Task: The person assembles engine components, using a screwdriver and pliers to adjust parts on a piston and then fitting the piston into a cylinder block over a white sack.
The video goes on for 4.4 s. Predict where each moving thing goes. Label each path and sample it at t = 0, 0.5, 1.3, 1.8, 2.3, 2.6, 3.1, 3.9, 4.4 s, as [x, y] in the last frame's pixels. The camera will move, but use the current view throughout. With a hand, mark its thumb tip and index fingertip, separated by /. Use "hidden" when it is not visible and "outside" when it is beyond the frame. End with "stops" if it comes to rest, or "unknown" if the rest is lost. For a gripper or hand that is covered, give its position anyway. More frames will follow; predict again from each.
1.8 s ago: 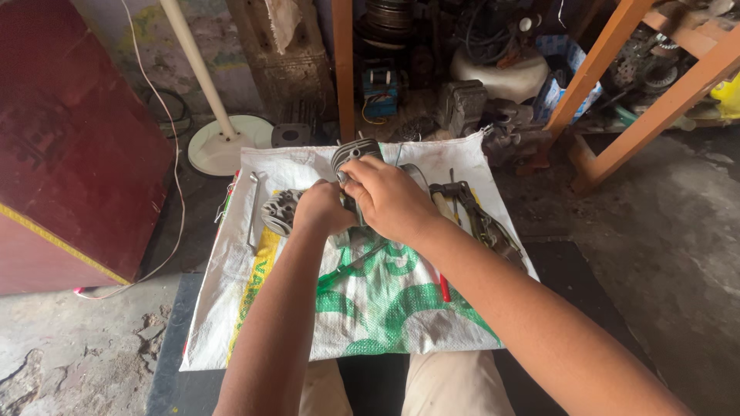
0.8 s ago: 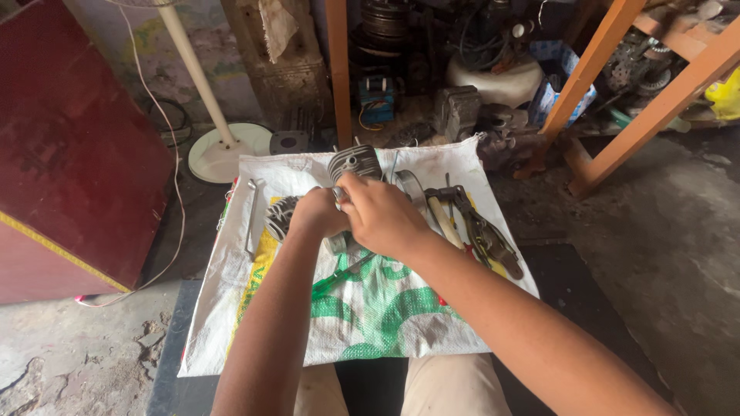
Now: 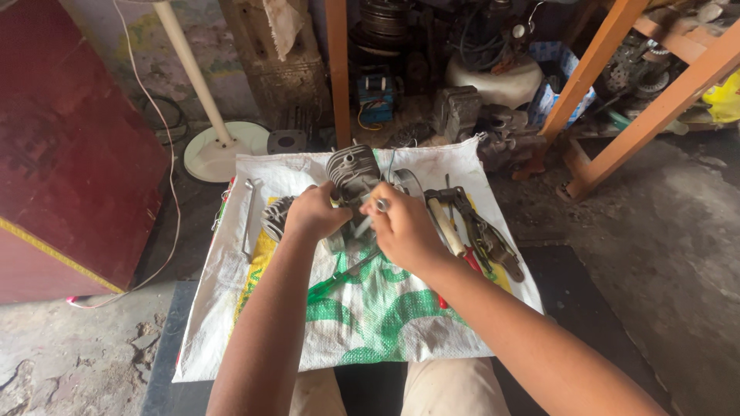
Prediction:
L-shaped steel socket wrench: [372, 216] [371, 242] [375, 234] [363, 258] [389, 242] [372, 207] [335, 218] [365, 240] [396, 269]
right hand: [372, 205]/[371, 207] [365, 237]/[364, 231] [373, 230]/[377, 227] [365, 262]/[362, 252] [384, 238]/[395, 244] [371, 203]/[374, 199] [346, 221]/[343, 216] [367, 247]/[368, 237] [398, 299]/[414, 295]

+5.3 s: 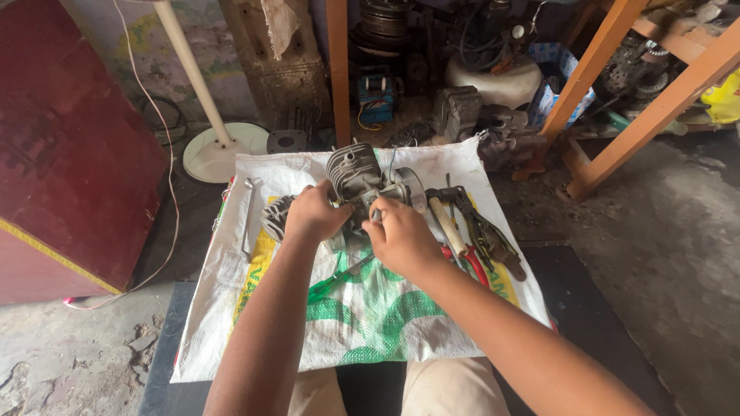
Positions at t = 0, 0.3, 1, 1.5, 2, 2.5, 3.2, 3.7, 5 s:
L-shaped steel socket wrench: [376, 217] [378, 217] [383, 227] [375, 210] [359, 196] [364, 186] [365, 171] [370, 186] [366, 200]
left hand: [351, 210]/[330, 197] [351, 209]/[331, 196] [351, 210]/[332, 196] [351, 210]/[332, 198] [352, 209]/[342, 190] [358, 229]/[357, 191] [366, 221]/[357, 193] [363, 220]/[363, 194] [346, 207]/[351, 204]
right hand: [364, 223]/[377, 218] [369, 222]/[378, 218] [379, 227]/[388, 226] [380, 192]/[386, 185] [358, 179]/[362, 171] [356, 167]/[368, 154] [355, 180]/[363, 175] [359, 188]/[354, 183] [366, 182]/[363, 181]

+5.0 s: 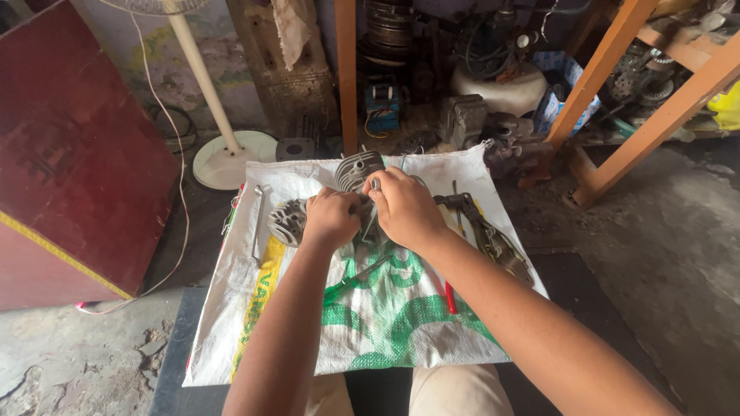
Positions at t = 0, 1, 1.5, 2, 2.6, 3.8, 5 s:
L-shaped steel socket wrench: [373, 208] [412, 262] [398, 271] [399, 270] [403, 168] [404, 253] [387, 255]
left hand: [353, 215]/[357, 212] [351, 214]/[354, 208] [350, 212]/[350, 210] [348, 218]/[344, 213] stops
right hand: [373, 190]/[370, 189] [430, 271]/[422, 258] [409, 288]/[409, 278] [425, 279]/[420, 276] [403, 206]/[416, 195] [428, 265]/[426, 261] [407, 270]/[408, 263]

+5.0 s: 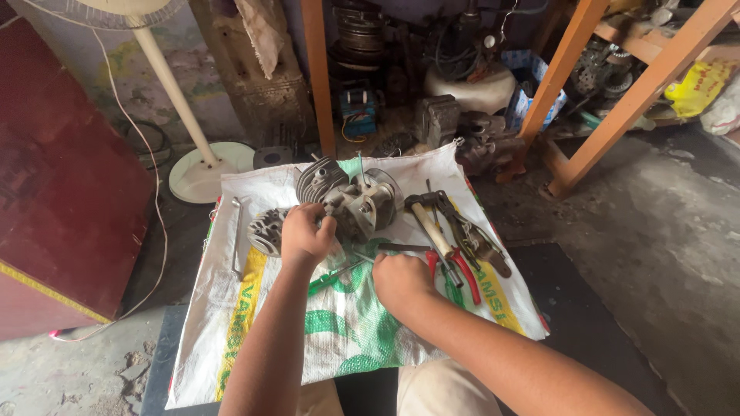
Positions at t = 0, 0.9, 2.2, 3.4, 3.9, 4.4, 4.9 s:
L-shaped steel socket wrench: [370, 260] [371, 260] [371, 263] [376, 256] [376, 255] [399, 257] [400, 268]
right hand: [391, 274]/[391, 266] [384, 275]/[386, 275] [384, 287]/[385, 288] [383, 269]/[388, 270] [399, 274]/[394, 262] [410, 263]/[410, 261] [408, 182]/[405, 171]

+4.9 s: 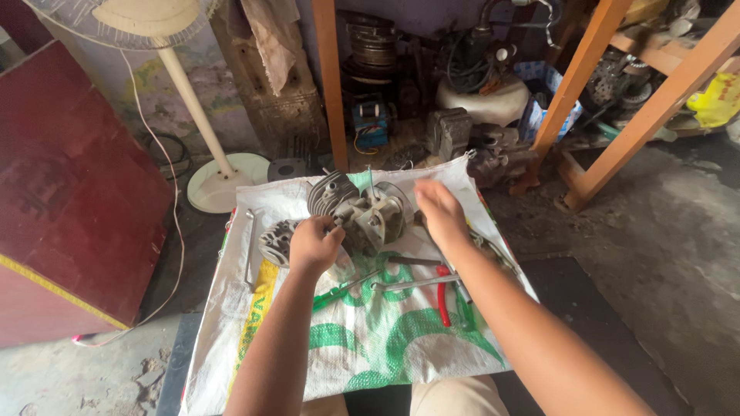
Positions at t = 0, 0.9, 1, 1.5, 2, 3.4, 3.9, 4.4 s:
left hand: [339, 231]/[333, 230] [345, 240]/[334, 238] [343, 240]/[334, 239] [333, 230]/[327, 232] [334, 223]/[333, 224] [337, 223]/[332, 223] [330, 231]/[314, 214] [341, 245]/[310, 222]
right hand: [417, 196]/[414, 185] [393, 206]/[388, 218] [392, 209]/[387, 222] [400, 275]/[395, 265] [393, 247]/[392, 238] [374, 239]/[378, 237] [379, 201]/[387, 195] [403, 222]/[403, 221]

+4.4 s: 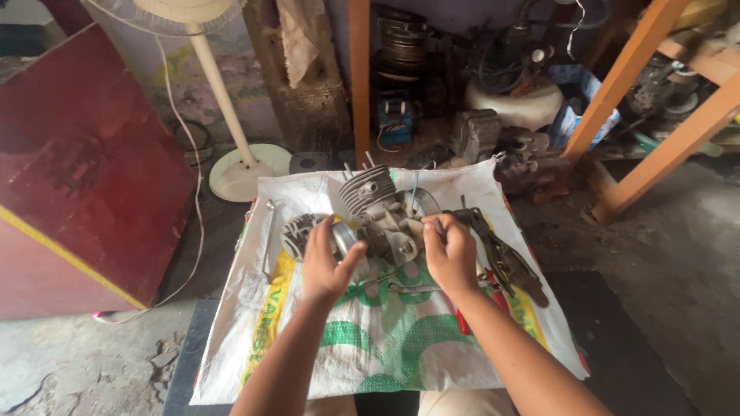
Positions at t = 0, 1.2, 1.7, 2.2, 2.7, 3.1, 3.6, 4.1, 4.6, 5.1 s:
small metal engine with finned cylinder: [379, 225] [391, 237] [395, 221] [386, 222] [390, 218] [392, 224] stops
left hand: [363, 243]/[333, 216] [341, 223]/[354, 231] [350, 188]/[356, 209] [349, 155]/[334, 184] [357, 154]/[347, 179] [359, 156]/[354, 181] [363, 159]/[359, 181] [361, 161]/[357, 182] stops
right hand: [429, 224]/[428, 223] [432, 258]/[440, 269] [446, 228]/[445, 242] [440, 216]/[436, 233] [475, 200]/[472, 206] [444, 213]/[456, 200] [441, 223]/[444, 214] [442, 233]/[437, 224] [435, 234]/[432, 230] [440, 230]/[438, 227]

